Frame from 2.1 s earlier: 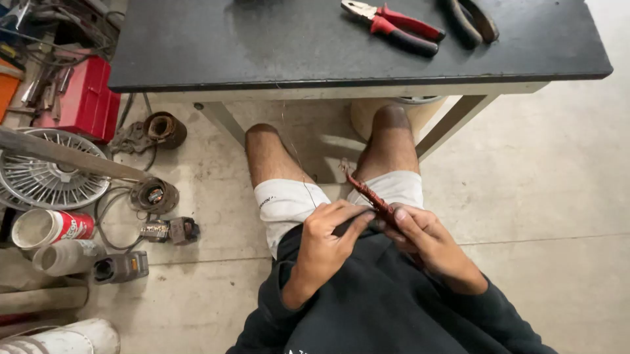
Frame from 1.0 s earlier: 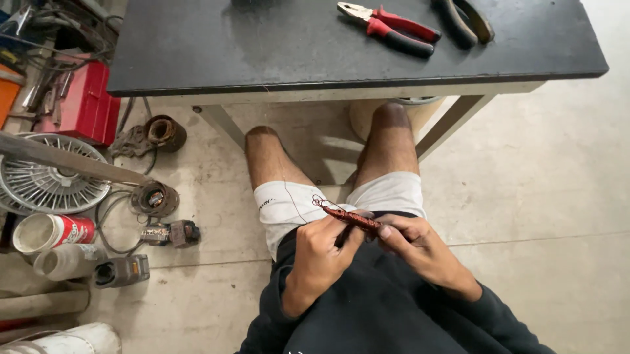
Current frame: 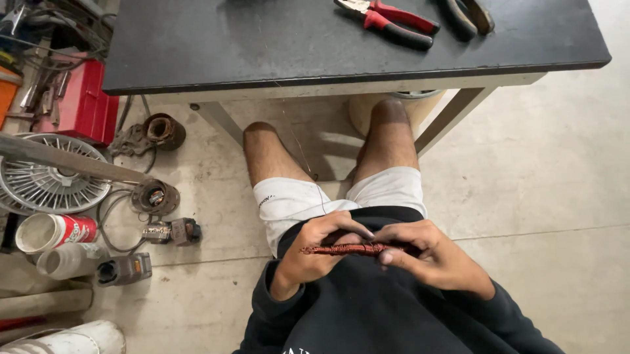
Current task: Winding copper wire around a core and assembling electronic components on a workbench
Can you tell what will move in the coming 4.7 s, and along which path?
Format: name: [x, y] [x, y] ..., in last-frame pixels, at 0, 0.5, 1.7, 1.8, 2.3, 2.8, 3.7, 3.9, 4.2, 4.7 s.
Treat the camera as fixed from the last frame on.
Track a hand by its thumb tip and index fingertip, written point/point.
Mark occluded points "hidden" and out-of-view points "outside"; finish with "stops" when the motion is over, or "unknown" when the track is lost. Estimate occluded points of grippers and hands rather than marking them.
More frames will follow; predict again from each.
wound copper wire bundle: [370, 250] [372, 220] [367, 214] [369, 212] [367, 218] [365, 217] [367, 226] stops
left hand: [361, 240]/[368, 236] [363, 223]/[369, 220] [359, 219]/[358, 215] [360, 219]/[357, 216] [363, 224]/[363, 217] [358, 221]/[355, 218] [359, 226]/[354, 215] [360, 226]/[356, 215] [355, 216]/[357, 213] [353, 219]/[356, 215]
right hand: [379, 256]/[366, 248] [382, 228]/[374, 228] [376, 225]/[379, 209] [375, 223]/[384, 210] [374, 226]/[385, 219] [371, 227]/[365, 216] [374, 240]/[360, 219] [373, 233]/[367, 222] [371, 232]/[377, 217] [366, 239]/[371, 212]

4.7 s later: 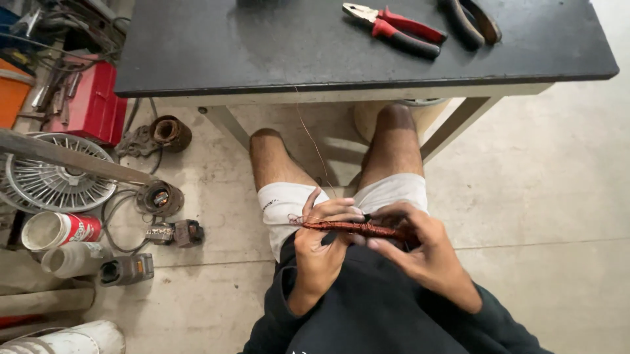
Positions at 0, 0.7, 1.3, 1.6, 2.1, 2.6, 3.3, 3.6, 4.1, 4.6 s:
wound copper wire bundle: [370, 229] [365, 216] [373, 209] [372, 201] [378, 129] [321, 105] [317, 78] [322, 72] [315, 91] [291, 94]
left hand: [357, 223]/[361, 220] [349, 211]/[339, 199] [366, 220]/[360, 203] [365, 216]/[355, 197] [351, 166]/[354, 171] [362, 128]/[354, 125] [354, 101]/[345, 101] [347, 99]/[348, 104] [347, 102]/[359, 111] [344, 104]/[344, 109]
right hand: [370, 244]/[375, 217] [365, 225]/[372, 214] [377, 209]/[384, 214] [376, 193]/[377, 200] [354, 149]/[347, 146] [366, 83]/[356, 64] [368, 128]/[359, 125] [368, 113]/[363, 135] [361, 139]/[378, 159] [355, 126]/[347, 131]

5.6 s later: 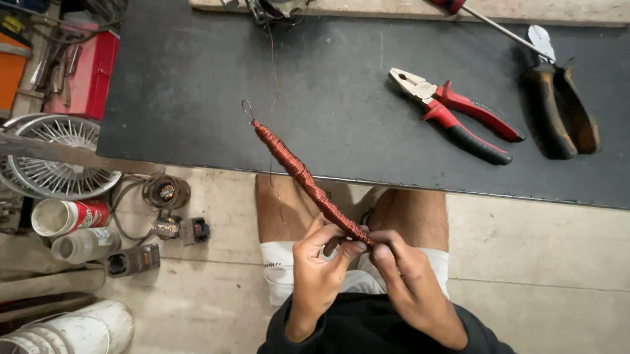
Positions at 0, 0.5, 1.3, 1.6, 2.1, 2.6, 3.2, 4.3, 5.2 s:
wound copper wire bundle: [312, 188] [319, 194] [326, 189] [322, 188] [323, 184] [300, 204] [337, 165] [330, 174] [346, 165]
left hand: [363, 237]/[366, 233] [359, 244]/[370, 243] [361, 237]/[374, 234] [360, 237]/[361, 237] [359, 234]/[368, 234] [358, 230]/[356, 231] [352, 220]/[367, 201] [352, 234]/[370, 225] [353, 223]/[369, 209]
right hand: [378, 249]/[365, 243] [372, 246]/[380, 273] [378, 241]/[390, 275] [378, 235]/[372, 266] [380, 239]/[389, 272] [376, 245]/[368, 237] [384, 230]/[385, 264] [383, 237]/[372, 264] [380, 242]/[368, 266]

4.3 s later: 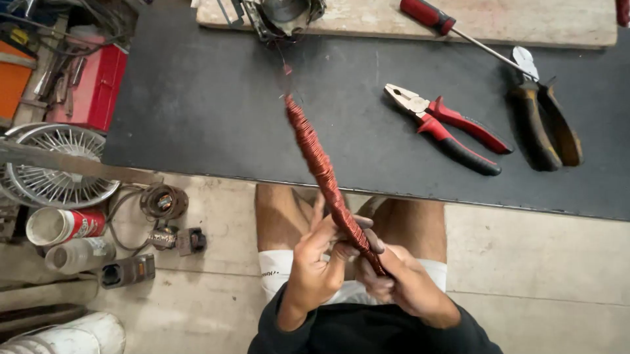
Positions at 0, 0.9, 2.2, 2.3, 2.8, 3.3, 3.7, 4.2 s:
wound copper wire bundle: [329, 185] [344, 177] [295, 173] [299, 160] [327, 144] [310, 139] [302, 121] [285, 117]
left hand: [350, 241]/[367, 233] [350, 231]/[365, 218] [349, 217]/[343, 210] [345, 211]/[339, 206] [345, 206]/[343, 201] [342, 203]/[334, 196] [324, 188]/[325, 179] [325, 178]/[321, 170]
right hand: [380, 246]/[369, 273] [377, 251]/[365, 275] [363, 234]/[354, 222] [365, 232]/[351, 230] [371, 217]/[369, 246] [357, 223]/[352, 206] [357, 200]/[349, 222] [346, 183]/[347, 211]

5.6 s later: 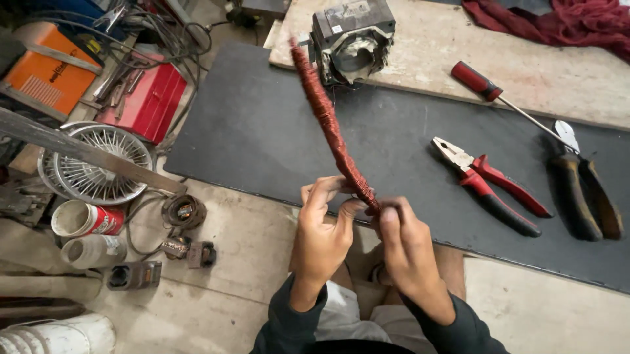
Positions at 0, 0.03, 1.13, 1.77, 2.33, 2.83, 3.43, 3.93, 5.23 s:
wound copper wire bundle: [332, 133] [329, 130] [308, 125] [339, 96] [436, 113] [404, 159] [411, 162] [411, 168] [437, 169]
left hand: [359, 196]/[357, 186] [358, 196]/[357, 187] [354, 174]/[342, 156] [357, 165]/[354, 147] [377, 175]/[377, 160] [362, 175]/[376, 158] [364, 185]/[362, 175] [366, 184]/[363, 180] [383, 192]/[383, 177]
right hand: [388, 212]/[376, 219] [387, 216]/[375, 214] [376, 191]/[357, 207] [369, 181]/[374, 209] [421, 240]/[420, 213] [396, 181]/[386, 175] [391, 183]/[384, 170] [397, 183]/[387, 171] [413, 190]/[410, 178]

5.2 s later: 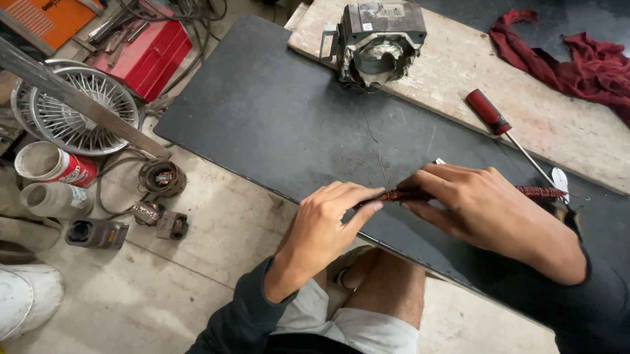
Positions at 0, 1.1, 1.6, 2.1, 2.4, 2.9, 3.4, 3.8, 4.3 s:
wound copper wire bundle: [438, 194] [422, 191] [436, 174] [436, 161] [436, 161] [432, 164] [426, 162] [421, 162] [418, 159]
left hand: [380, 206]/[382, 191] [384, 194]/[386, 180] [379, 191]/[382, 180] [376, 186]/[379, 176] [379, 185]/[381, 174] [380, 184]/[380, 175] [381, 182]/[380, 176] [373, 175]/[368, 172] [373, 175]/[369, 170]
right hand: [409, 210]/[408, 197] [409, 203]/[407, 191] [404, 195]/[394, 181] [405, 180]/[401, 176] [413, 175]/[404, 170] [396, 182]/[394, 174] [388, 184]/[387, 172] [385, 179]/[383, 174] [383, 172]/[384, 173]

